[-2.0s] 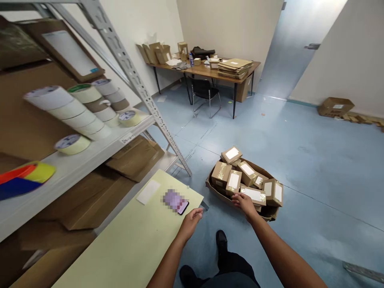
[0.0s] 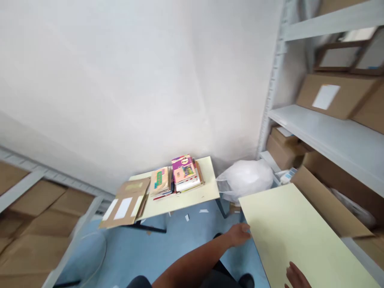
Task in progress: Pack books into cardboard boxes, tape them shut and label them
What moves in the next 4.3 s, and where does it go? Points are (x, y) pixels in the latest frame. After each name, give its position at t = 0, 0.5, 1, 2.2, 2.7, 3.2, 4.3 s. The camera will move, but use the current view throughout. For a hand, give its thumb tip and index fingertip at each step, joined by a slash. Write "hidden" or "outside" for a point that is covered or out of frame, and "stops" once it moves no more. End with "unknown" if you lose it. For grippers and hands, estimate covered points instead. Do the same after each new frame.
small peach picture book: (184, 173) (184, 173) (186, 177) (298, 254) (308, 264) (301, 266) (287, 241)
left hand: (251, 238)/(251, 229) (178, 199)/(181, 195) (175, 188)/(176, 181) (292, 236)/(292, 230) (289, 255)/(291, 248) (287, 248)/(290, 249) (285, 221)/(283, 227)

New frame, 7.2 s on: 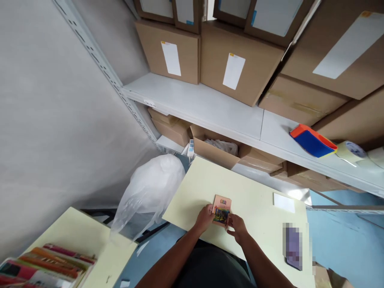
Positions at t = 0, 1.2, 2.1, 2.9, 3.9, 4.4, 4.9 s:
small peach picture book: (221, 211) (197, 168) stops
orange and blue tape dispenser: (313, 142) (313, 142) (305, 140) (268, 225) stops
left hand: (210, 213)/(213, 207) (188, 176)/(192, 165) unknown
right hand: (225, 211)/(226, 216) (201, 168)/(201, 171) (309, 148)/(313, 141) (269, 237)/(267, 229) (196, 231)/(196, 225) (198, 224)/(200, 220) (199, 229)/(201, 225)

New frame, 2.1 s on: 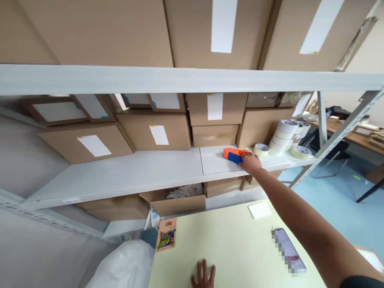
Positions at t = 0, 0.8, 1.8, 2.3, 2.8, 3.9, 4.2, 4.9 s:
orange and blue tape dispenser: (236, 156) (264, 245) (266, 248) stops
white foam wrapping sheet: hidden hidden hidden hidden hidden (208, 279) (214, 281) (217, 281)
right hand: (240, 162)/(240, 155) (270, 259)/(265, 251) outside outside outside (232, 278)/(236, 280) (241, 261)/(244, 263) outside/(226, 263)

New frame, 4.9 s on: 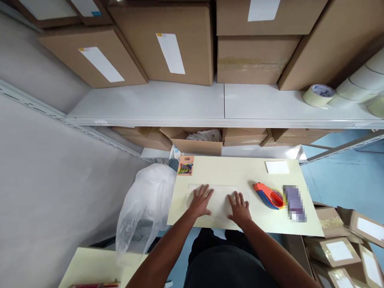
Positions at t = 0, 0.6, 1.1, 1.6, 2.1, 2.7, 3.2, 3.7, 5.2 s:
small peach picture book: (185, 166) (185, 166) (185, 166) (185, 166) (186, 166) (217, 199) (218, 202) (222, 202) (222, 208)
white foam wrapping sheet: (220, 203) (217, 203) (215, 203) (216, 205) (216, 205) (215, 204) (220, 205) hidden (207, 201)
left hand: (210, 212)/(213, 191) (206, 195)/(210, 188) (200, 183)/(203, 182) (204, 221)/(209, 208) (186, 170)/(179, 167) (210, 200)/(209, 198) (211, 205)/(213, 200) (214, 206)/(215, 201) (215, 208)/(216, 203)
right hand: (231, 218)/(229, 195) (231, 222)/(228, 196) (232, 225)/(228, 196) (232, 224)/(229, 196) (233, 224)/(228, 197) (231, 225)/(228, 196) (242, 212)/(250, 199) unknown

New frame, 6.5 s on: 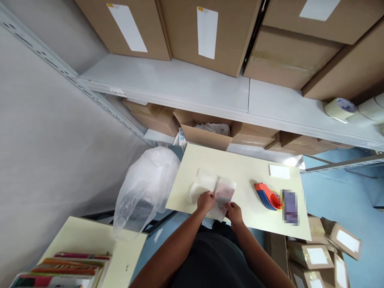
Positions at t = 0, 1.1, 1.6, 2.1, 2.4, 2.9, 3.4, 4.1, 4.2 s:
small peach picture book: (223, 194) (207, 192) (206, 189) (206, 187) (200, 186) (191, 184) (191, 159) hidden hidden
white foam wrapping sheet: (215, 193) (209, 192) (211, 189) (211, 187) (206, 186) (197, 184) (198, 161) (200, 154) (200, 154)
left hand: (216, 194)/(214, 197) (195, 189)/(198, 186) (202, 199)/(201, 192) (210, 210)/(201, 191) (206, 204)/(203, 188) (187, 196)/(183, 185) (187, 169)/(184, 160) (179, 220)/(179, 209) (178, 239)/(179, 228)
right hand: (224, 200)/(224, 206) (212, 200)/(213, 196) (209, 194)/(211, 197) unknown

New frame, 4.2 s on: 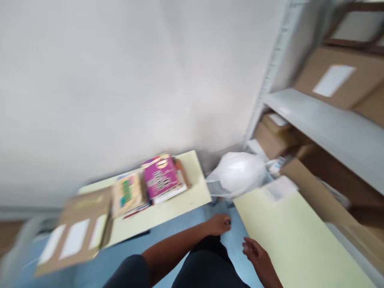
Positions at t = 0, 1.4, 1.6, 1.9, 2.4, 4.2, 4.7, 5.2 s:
cardboard box with white labels: (75, 230) outside outside outside outside outside outside outside
left hand: (228, 228)/(231, 221) outside outside outside outside/(104, 287) (235, 268)/(233, 235) (218, 272)/(214, 239) (290, 254)/(285, 241)

